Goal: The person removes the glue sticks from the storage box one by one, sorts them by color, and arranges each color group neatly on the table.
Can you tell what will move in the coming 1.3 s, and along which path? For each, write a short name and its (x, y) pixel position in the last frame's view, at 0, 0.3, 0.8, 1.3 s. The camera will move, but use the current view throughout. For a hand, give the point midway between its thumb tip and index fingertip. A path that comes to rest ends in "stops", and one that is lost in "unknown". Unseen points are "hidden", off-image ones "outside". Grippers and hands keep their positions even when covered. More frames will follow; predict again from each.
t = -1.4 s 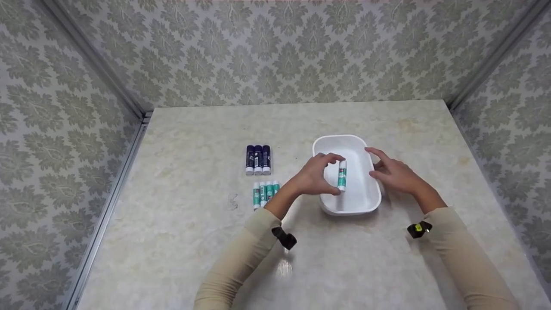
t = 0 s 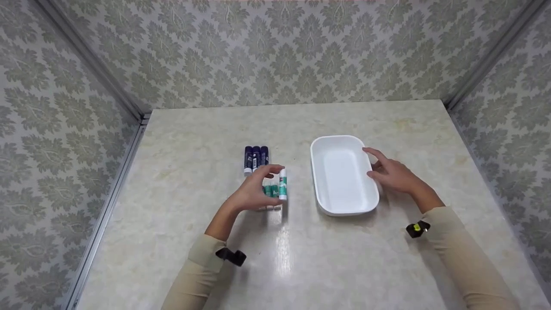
green and white glue stick: (283, 184) (267, 187) (249, 189) (245, 195)
left hand: (278, 183) (263, 185) (245, 187) (241, 192)

